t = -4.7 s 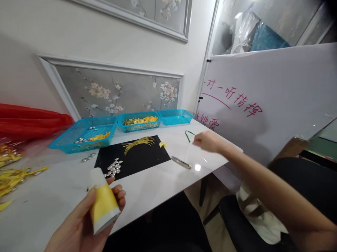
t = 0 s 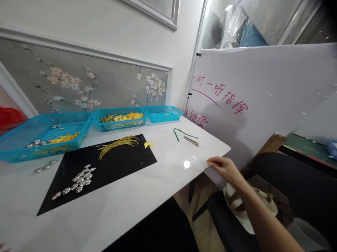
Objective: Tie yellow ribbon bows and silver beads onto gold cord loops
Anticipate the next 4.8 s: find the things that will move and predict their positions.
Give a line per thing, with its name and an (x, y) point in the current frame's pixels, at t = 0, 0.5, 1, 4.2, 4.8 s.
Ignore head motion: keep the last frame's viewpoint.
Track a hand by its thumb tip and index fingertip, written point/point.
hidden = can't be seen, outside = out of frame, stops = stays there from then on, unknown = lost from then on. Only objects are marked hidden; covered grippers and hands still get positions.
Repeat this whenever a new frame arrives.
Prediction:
right hand: (207, 161)/(207, 160) (196, 167)/(197, 172) (212, 146)/(211, 146) unknown

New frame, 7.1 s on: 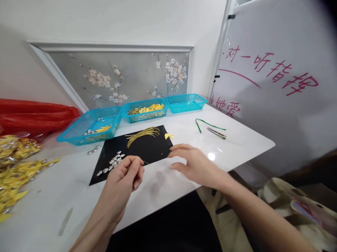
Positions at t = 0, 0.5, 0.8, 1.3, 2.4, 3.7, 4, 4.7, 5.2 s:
thin yellow thread strand: (147, 163) (151, 162) (153, 164) (156, 159) (167, 152) hidden hidden (134, 156) (132, 158)
left hand: (145, 158)/(143, 168) (149, 158)/(145, 172) (149, 159)/(145, 170) (152, 165)/(151, 172) (138, 159)/(137, 164) unknown
right hand: (174, 162)/(171, 158) (160, 160)/(158, 166) (164, 161)/(162, 166) (163, 155)/(157, 154) (228, 134)/(230, 137) outside (285, 37)/(285, 45) (125, 119)/(129, 124) (110, 104)/(114, 110)

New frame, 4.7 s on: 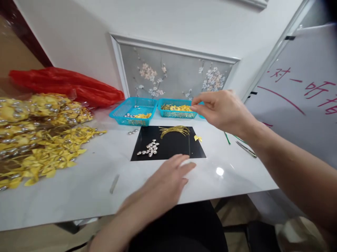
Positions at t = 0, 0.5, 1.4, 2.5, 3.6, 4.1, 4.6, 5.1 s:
thin yellow thread strand: (190, 140) (191, 140) (194, 148) (195, 149) (185, 153) (192, 149) (189, 150) (189, 151)
left hand: (184, 180)/(194, 166) (204, 171)/(208, 163) (183, 160)/(183, 153) (165, 158)/(156, 167) (136, 158)/(125, 167) (194, 164)/(189, 177) (178, 163)/(175, 171) (187, 157)/(182, 164)
right hand: (193, 107)/(192, 112) (191, 91)/(190, 97) (210, 152)/(202, 147) (206, 164)/(209, 179) (254, 151)/(250, 155) (186, 176)/(182, 170) (202, 162)/(200, 171) (190, 163)/(188, 168)

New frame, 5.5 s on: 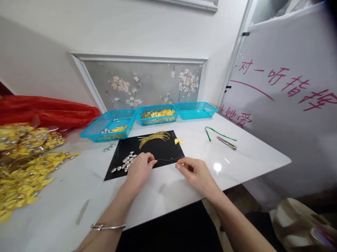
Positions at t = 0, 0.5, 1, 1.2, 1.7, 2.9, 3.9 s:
thin yellow thread strand: (166, 160) (166, 166) (155, 187) (153, 192) (147, 196) (141, 206) (119, 224)
left hand: (158, 159)/(155, 155) (159, 167)/(157, 168) (155, 190)/(156, 190) (152, 192)/(154, 198) (145, 191)/(147, 206) (136, 202)/(135, 221) (108, 213)/(118, 232)
right hand: (178, 165)/(177, 171) (174, 168)/(172, 171) (157, 186)/(155, 196) (155, 188)/(151, 200) (153, 194)/(145, 209) (144, 208)/(138, 221) (128, 219)/(114, 239)

